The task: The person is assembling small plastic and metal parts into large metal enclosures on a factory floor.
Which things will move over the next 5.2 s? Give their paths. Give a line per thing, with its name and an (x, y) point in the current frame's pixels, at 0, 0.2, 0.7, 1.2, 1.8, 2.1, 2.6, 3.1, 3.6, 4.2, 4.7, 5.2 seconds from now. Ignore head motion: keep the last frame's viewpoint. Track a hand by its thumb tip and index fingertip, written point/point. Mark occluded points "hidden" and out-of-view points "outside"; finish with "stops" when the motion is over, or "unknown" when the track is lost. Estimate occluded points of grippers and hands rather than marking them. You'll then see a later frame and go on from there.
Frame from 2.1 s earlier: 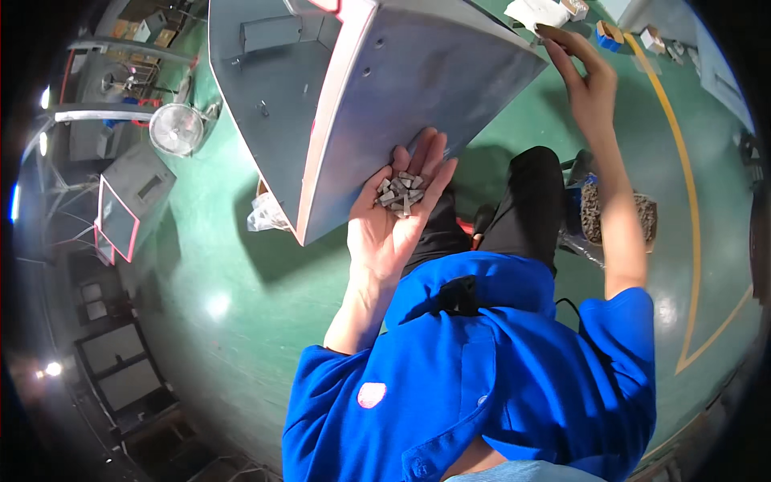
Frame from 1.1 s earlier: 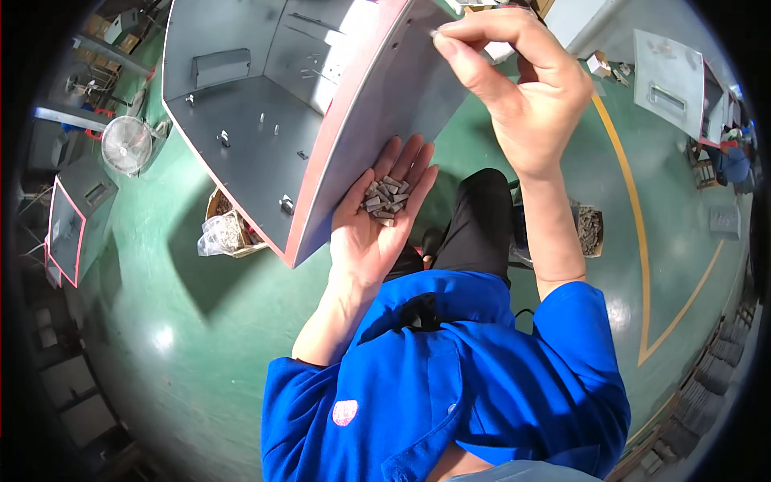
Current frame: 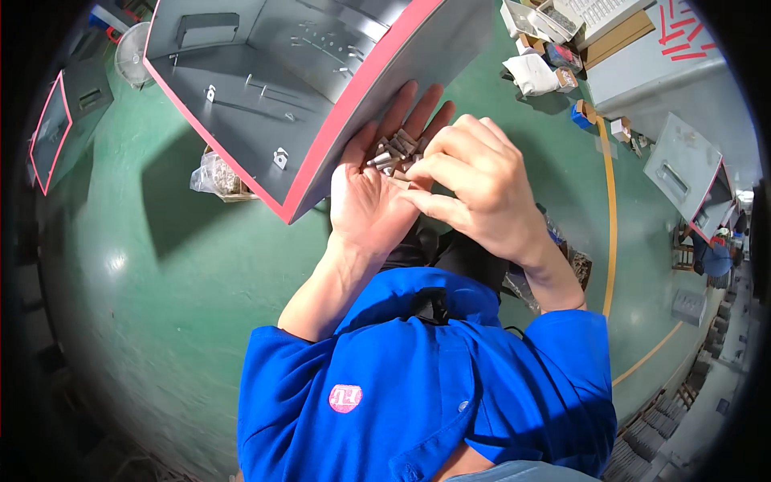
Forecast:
gray metal enclosure with red-taped rim: (304, 84) (297, 78) (280, 58) (265, 40) (242, 30) (250, 34) stops
gray metal enclosure with red-taped rim: (689, 175) (689, 175) (689, 175) (689, 175) (689, 175) (689, 175) (689, 175) (689, 175) (696, 167) (691, 164) (689, 154) (683, 148)
handful of small gray caps: (393, 154) (394, 160) (377, 170) (361, 180) (359, 185) (394, 180) (467, 193) (506, 209) (502, 219) (499, 228) (502, 225) (495, 223)
small gray cap: (400, 176) (403, 165) outside hidden hidden hidden hidden hidden hidden hidden hidden hidden
small gray cap: hidden hidden hidden hidden hidden hidden (460, 183) (636, 108) hidden hidden hidden hidden
right hand: (419, 191)/(429, 178) (435, 162)/(443, 149) outside outside outside (384, 86)/(385, 78) (480, 189)/(487, 172) (640, 115)/(639, 115) (723, 131)/(724, 129) (709, 105)/(709, 106) (714, 100)/(715, 99) (707, 86)/(708, 89)

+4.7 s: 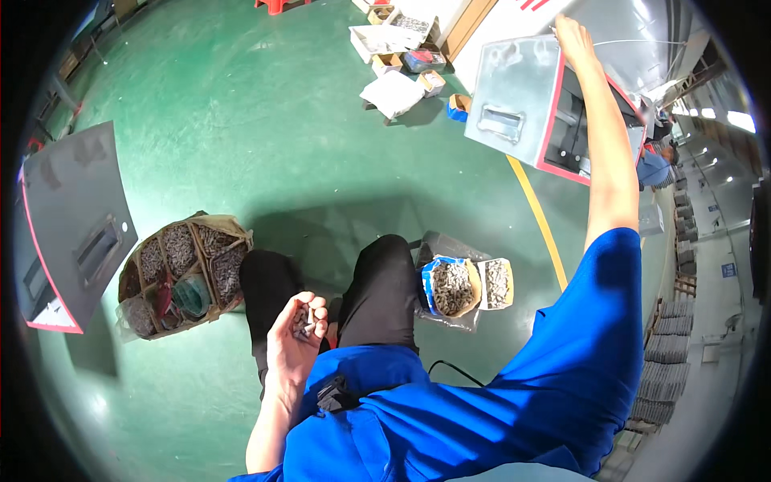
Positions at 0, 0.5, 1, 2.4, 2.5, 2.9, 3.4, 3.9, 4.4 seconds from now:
gray metal enclosure with red-taped rim: (548, 106) (536, 104) (515, 107) (495, 110) (493, 95) (527, 110) (538, 126) (567, 153) (570, 160)
handful of small gray caps: (302, 322) (300, 320) (289, 314) (280, 310) (279, 314) (269, 309) (283, 306) (304, 318) (311, 325)
left hand: (290, 300)/(306, 297) (288, 300)/(302, 296) (276, 294)/(291, 290) (258, 292)/(279, 268) (263, 293)/(284, 272) (255, 293)/(266, 269) (272, 289)/(285, 260) (298, 304)/(310, 270) (306, 310)/(318, 277)
right hand: (558, 28)/(561, 25) (543, 17)/(546, 20) outside/(506, 5) (385, 5)/outside outside (396, 16)/(396, 17) (364, 37)/(375, 37) (372, 59)/(383, 50) (385, 69)/(401, 61)

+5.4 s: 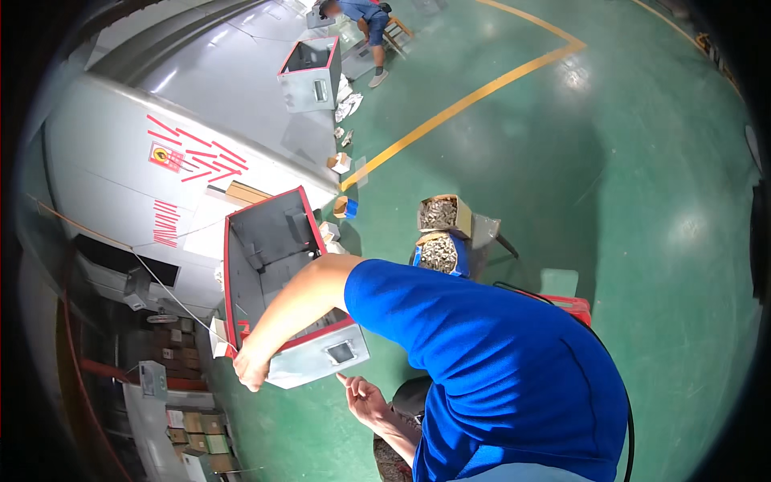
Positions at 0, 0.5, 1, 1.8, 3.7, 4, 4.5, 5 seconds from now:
gray metal enclosure with red-taped rim: (289, 289) (283, 299) (291, 364) (266, 344) (251, 346) (244, 357) (251, 358) (255, 366)
left hand: (345, 385)/(336, 371) (324, 382)/(311, 372) (324, 355)/(304, 357) (321, 382)/(305, 384) (318, 423)/(308, 421) (324, 411)/(315, 402) (321, 385)/(328, 368) (335, 350)/(333, 346)
right hand: (263, 379)/(257, 378) (259, 393)/(253, 392) (238, 375)/(234, 376) (267, 404)/(268, 406) (257, 445)/(254, 442) (295, 449)/(277, 434) (342, 385)/(332, 379) (334, 348)/(330, 345)

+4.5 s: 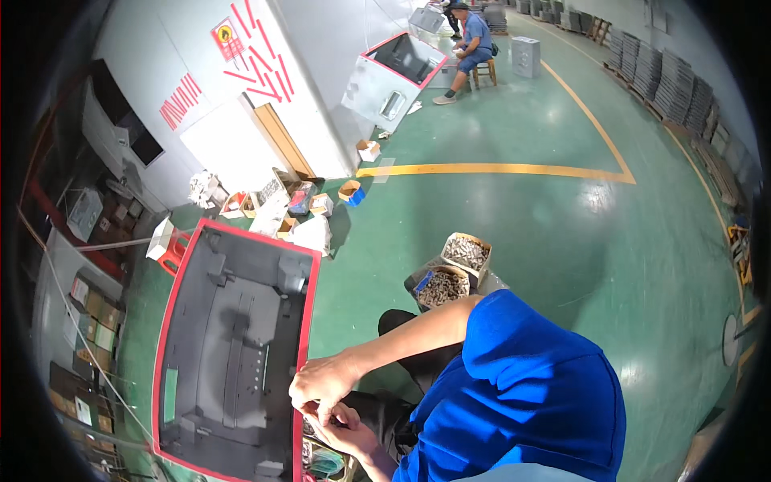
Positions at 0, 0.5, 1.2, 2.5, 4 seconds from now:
gray metal enclosure with red-taped rim: (235, 355) (237, 367) (237, 367) (237, 367) (233, 440)
handful of small gray caps: hidden hidden (373, 368) (357, 400) hidden
left hand: (307, 416)/(317, 399) (333, 384)/(327, 375) (337, 358)/(364, 347) (339, 390)/(354, 384) outside/(307, 466)
right hand: (328, 423)/(315, 411) (342, 387)/(338, 382) (362, 354)/(356, 351) (344, 392)/(334, 388) (321, 441)/(305, 449)

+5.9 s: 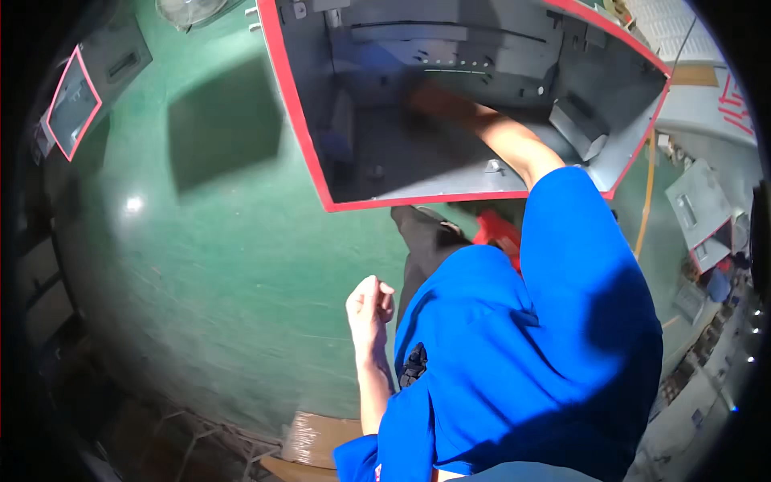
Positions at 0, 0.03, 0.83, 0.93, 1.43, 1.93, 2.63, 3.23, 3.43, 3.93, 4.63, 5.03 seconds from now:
gray metal enclosure with red-taped rim: (458, 96) (458, 96) (458, 96) (458, 96) (458, 96) (466, 134) (436, 142) (438, 137) (442, 130) (425, 96) (411, 49) (401, 34)
handful of small gray caps: hidden hidden hidden hidden (447, 253) (459, 240) hidden hidden hidden hidden hidden hidden
small gray cap: hidden hidden (448, 143) (459, 210) (530, 228) (555, 236) hidden hidden hidden hidden hidden hidden
left hand: (368, 274)/(384, 291) (366, 268)/(382, 286) (369, 260)/(378, 279) (383, 252)/(392, 271) (451, 223)/(455, 248) (467, 207)/(479, 218) (444, 212)/(447, 209) (442, 217)/(449, 214) (440, 214)/(446, 213) (415, 195)/(419, 197) (412, 204)/(400, 190) (384, 194)/(377, 188)
right hand: (417, 103)/(417, 100) (415, 104)/(415, 101) (456, 142)/(450, 138) (466, 209)/(463, 207) (537, 223)/(526, 225) (577, 220)/(539, 225) (473, 132)/(468, 127) (453, 122)/(454, 123) (448, 114)/(446, 114) (516, 226)/(509, 222) (541, 197)/(537, 196) (538, 197)/(534, 197)

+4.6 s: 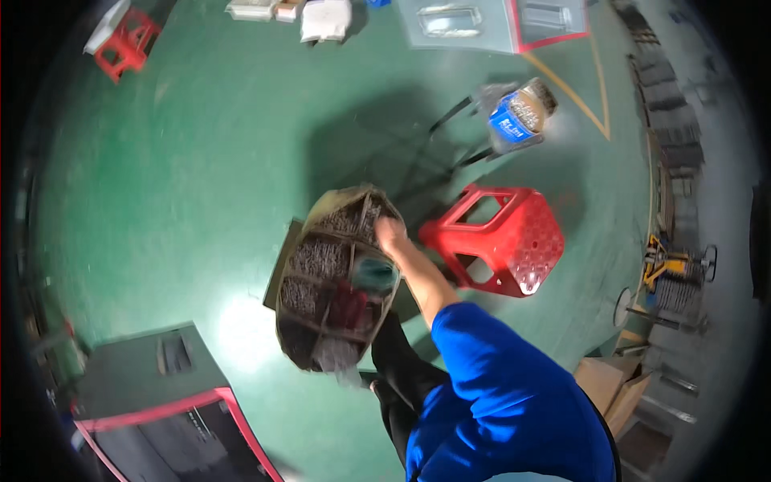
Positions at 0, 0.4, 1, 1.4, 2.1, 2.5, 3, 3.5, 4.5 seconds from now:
gray metal enclosure with red-taped rim: (169, 416) (156, 402) (169, 415) (190, 470) (206, 473) (207, 460) (219, 466) (222, 471) (229, 464)
right hand: (382, 226)/(381, 227) (380, 233)/(379, 236) (338, 312)/(340, 313) outside outside outside outside (243, 449)/(244, 447) (249, 447)/(252, 440)

